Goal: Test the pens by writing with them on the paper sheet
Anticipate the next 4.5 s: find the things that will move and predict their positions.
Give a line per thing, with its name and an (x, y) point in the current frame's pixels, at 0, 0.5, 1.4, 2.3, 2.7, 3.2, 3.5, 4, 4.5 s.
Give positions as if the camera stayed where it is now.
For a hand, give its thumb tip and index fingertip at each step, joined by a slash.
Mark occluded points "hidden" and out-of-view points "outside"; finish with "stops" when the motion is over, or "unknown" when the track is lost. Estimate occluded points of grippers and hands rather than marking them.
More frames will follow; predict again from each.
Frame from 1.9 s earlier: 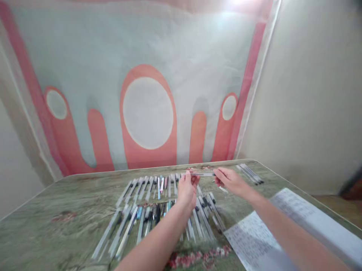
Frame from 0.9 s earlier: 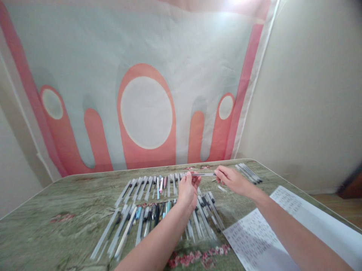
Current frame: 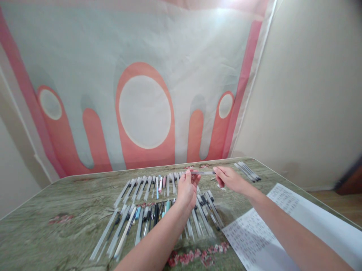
translucent pen with black end: (201, 173) (203, 171) (247, 160) (279, 205) (287, 200) (272, 210) (268, 217) stops
white paper sheet with handwriting: (286, 236) (286, 236) hidden (276, 231) (276, 232) (278, 229) (274, 226) (270, 229) (271, 230)
right hand: (215, 168)/(218, 180) (217, 168)/(217, 177) (237, 159)/(233, 160) (263, 205)/(265, 211) (271, 201)/(275, 207) (258, 210)/(260, 214) (253, 218)/(256, 222) stops

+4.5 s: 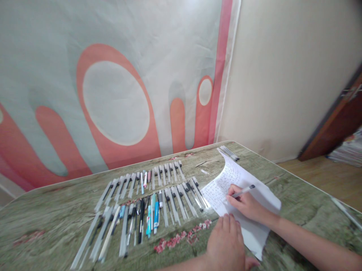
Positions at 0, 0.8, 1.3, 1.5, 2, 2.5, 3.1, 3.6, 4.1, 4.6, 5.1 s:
translucent pen with black end: (240, 193) (242, 191) (263, 166) (252, 160) (228, 148) (213, 173) (209, 178) (205, 175) (206, 171) (207, 174) (209, 181)
white paper sheet with handwriting: (243, 203) (242, 201) (244, 206) (246, 207) (256, 207) (244, 207) stops
left hand: (263, 266)/(239, 222) (263, 268)/(239, 223) (255, 257)/(238, 225) (243, 245)/(241, 228) (248, 246)/(243, 231) (223, 207)/(224, 205) (191, 174)/(193, 176) (194, 176)/(196, 177) (192, 174)/(194, 177) (185, 170)/(188, 170) (185, 170)/(187, 169)
right hand: (230, 197)/(232, 200) (230, 195)/(233, 199) (248, 166)/(247, 167) unknown

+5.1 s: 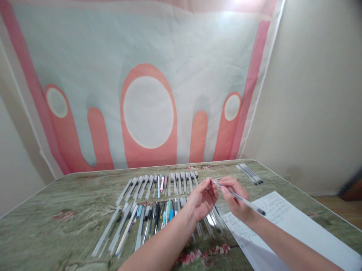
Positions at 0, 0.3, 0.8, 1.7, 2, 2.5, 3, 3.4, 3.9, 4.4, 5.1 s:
translucent pen with black end: (238, 196) (238, 197) (237, 193) (238, 175) (228, 186) (225, 184) (232, 189) (229, 191) (230, 198) (211, 181) (224, 172)
small clear pen cap: (223, 188) (223, 188) (223, 188) (223, 188) (221, 188) (212, 184) (205, 181) (210, 184) (209, 186) hidden hidden
left hand: (209, 180)/(211, 180) (209, 181)/(211, 180) (209, 180)/(210, 180) (206, 180)/(209, 183) (202, 180)/(204, 185) (211, 182)/(214, 184) (203, 178)/(205, 181) (207, 180)/(205, 182) (215, 187)/(207, 184) (194, 174)/(188, 174) (199, 177)/(189, 173)
right hand: (223, 190)/(220, 187) (223, 191)/(219, 187) (222, 190)/(219, 186) (227, 174)/(221, 172) (221, 187)/(220, 184) (215, 186)/(212, 179) (221, 187)/(216, 186) (219, 188)/(217, 187) (217, 194)/(217, 196) (218, 184)/(214, 183) (231, 180)/(232, 184)

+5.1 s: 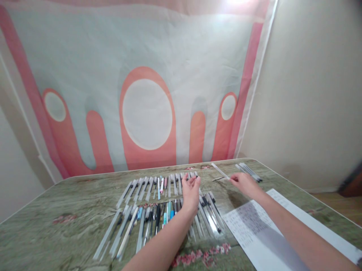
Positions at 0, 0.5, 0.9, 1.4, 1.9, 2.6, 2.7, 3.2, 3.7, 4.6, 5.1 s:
translucent pen with black end: (222, 172) (242, 173) (245, 172) (241, 175) stops
translucent pen with black end: (217, 210) (217, 210) (217, 210) (217, 210) (217, 211) (221, 208) (222, 208) (223, 202) (221, 202) (192, 179) (201, 183)
small clear pen cap: hidden hidden hidden hidden (211, 196) (214, 195) (214, 195) (213, 189) (211, 186) (215, 195) (215, 195)
left hand: (198, 178)/(188, 174) (202, 182)/(195, 177) (203, 183)/(197, 178) (201, 181)/(197, 178) (201, 182)/(197, 178) (202, 184)/(199, 180) (203, 184)/(200, 180) (206, 184)/(202, 182) (214, 187)/(213, 191) (184, 176)/(185, 176) (191, 178)/(193, 179)
right hand: (230, 180)/(231, 183) (250, 179)/(250, 182) (250, 179)/(253, 180) (239, 178)/(242, 181) (214, 206)/(218, 206) (219, 204)/(222, 206) (219, 204)/(223, 206) (218, 197)/(222, 201) (218, 199)/(221, 201) (221, 186)/(217, 187) (218, 187)/(218, 187)

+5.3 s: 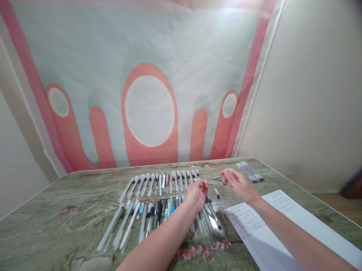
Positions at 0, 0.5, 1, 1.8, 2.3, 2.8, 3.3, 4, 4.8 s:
white paper sheet with handwriting: (288, 233) (288, 233) (288, 233) (288, 233) (288, 233) (288, 233) (288, 233) (243, 218) (262, 242)
translucent pen with black end: (210, 182) (201, 177) (202, 177) (207, 177) (206, 178) (206, 177) (206, 180) (211, 185) (223, 196)
left hand: (200, 179)/(201, 181) (193, 176)/(194, 176) (193, 176)/(195, 176) (195, 177)/(196, 177) (196, 175)/(196, 177) (195, 174)/(195, 176) (196, 178)/(196, 179) (201, 181)/(201, 182) (214, 189)/(213, 192)
right hand: (226, 171)/(220, 175) (225, 195)/(215, 195) (223, 197)/(218, 198) (220, 180)/(220, 177) (220, 181)/(220, 180) (220, 180)/(218, 178) (219, 183)/(220, 183) (222, 190)/(219, 185) (242, 215)/(237, 205)

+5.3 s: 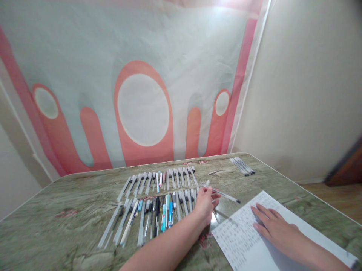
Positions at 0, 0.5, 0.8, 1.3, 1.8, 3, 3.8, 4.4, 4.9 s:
white paper sheet with handwriting: (269, 238) (276, 233) (269, 222) (263, 202) (262, 203) (262, 203) (260, 202) (261, 203) (261, 205)
translucent pen with black end: (222, 194) (225, 194) (231, 199) (223, 195) stops
left hand: (212, 186)/(211, 189) (214, 187)/(213, 190) (219, 192)/(218, 194) (213, 189)/(213, 192) stops
right hand: (257, 224)/(251, 209) (266, 215)/(264, 205) (251, 196)/(252, 192) (242, 210)/(241, 203) (240, 204)/(242, 206) (240, 203)/(242, 203) (241, 205)/(241, 202) (240, 201)/(240, 203) (240, 202)/(240, 206)

